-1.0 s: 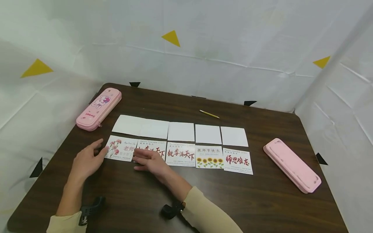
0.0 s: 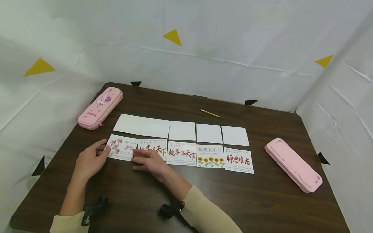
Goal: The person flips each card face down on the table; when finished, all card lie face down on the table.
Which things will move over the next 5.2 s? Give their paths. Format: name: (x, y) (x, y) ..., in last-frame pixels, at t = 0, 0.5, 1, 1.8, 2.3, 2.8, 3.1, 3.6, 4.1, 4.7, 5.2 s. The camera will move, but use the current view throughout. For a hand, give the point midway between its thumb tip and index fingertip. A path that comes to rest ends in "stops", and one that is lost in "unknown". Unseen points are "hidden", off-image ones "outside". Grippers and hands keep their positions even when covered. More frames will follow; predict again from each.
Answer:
left hand: (113, 142) (108, 143) (108, 141) (108, 143) (111, 144) (112, 144) (112, 144) (123, 145) (140, 151) stops
right hand: (136, 153) (138, 151) (138, 146) (138, 147) (136, 148) (136, 148) (138, 148) (169, 144) (171, 148) (169, 148) (168, 148)

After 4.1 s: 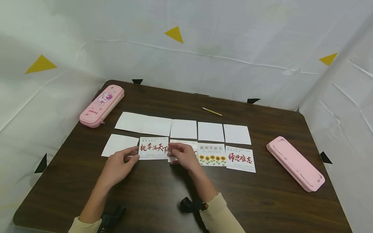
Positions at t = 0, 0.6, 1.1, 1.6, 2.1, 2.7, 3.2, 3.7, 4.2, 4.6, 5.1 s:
left hand: (142, 149) (142, 149) (141, 148) (142, 148) (140, 148) (136, 145) (140, 141) (142, 146) (143, 148) (143, 148) (159, 148)
right hand: (173, 147) (170, 147) (169, 147) (171, 145) (169, 146) (168, 146) (170, 145) (168, 150) (167, 150) (167, 150) (191, 146)

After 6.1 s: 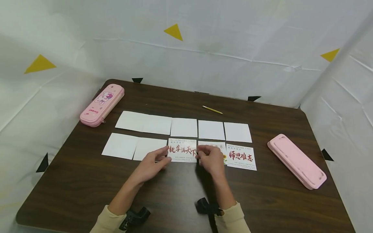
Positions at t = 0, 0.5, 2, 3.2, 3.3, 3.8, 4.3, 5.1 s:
left hand: (172, 151) (172, 150) (168, 148) (170, 155) (171, 155) (170, 153) (176, 153) (201, 156)
right hand: (199, 148) (200, 148) (198, 147) (196, 152) (196, 152) (197, 151) (215, 148) (221, 151)

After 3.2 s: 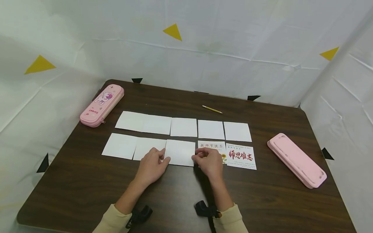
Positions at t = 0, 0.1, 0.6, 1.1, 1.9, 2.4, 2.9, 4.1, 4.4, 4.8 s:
left hand: (170, 155) (170, 155) (170, 153) (175, 153) (201, 155) (202, 156) (202, 157) (198, 149) stops
right hand: (196, 152) (196, 152) (197, 151) (215, 147) (221, 150) (229, 150) (230, 149) (228, 147) (227, 146) (226, 150)

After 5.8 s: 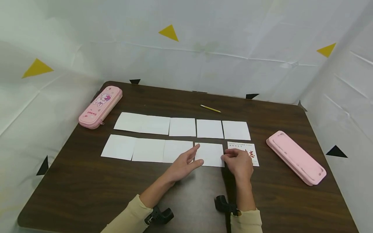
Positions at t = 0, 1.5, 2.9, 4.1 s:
left hand: (202, 150) (235, 155) (231, 154) (229, 154)
right hand: (225, 152) (258, 154) (259, 153) (255, 153)

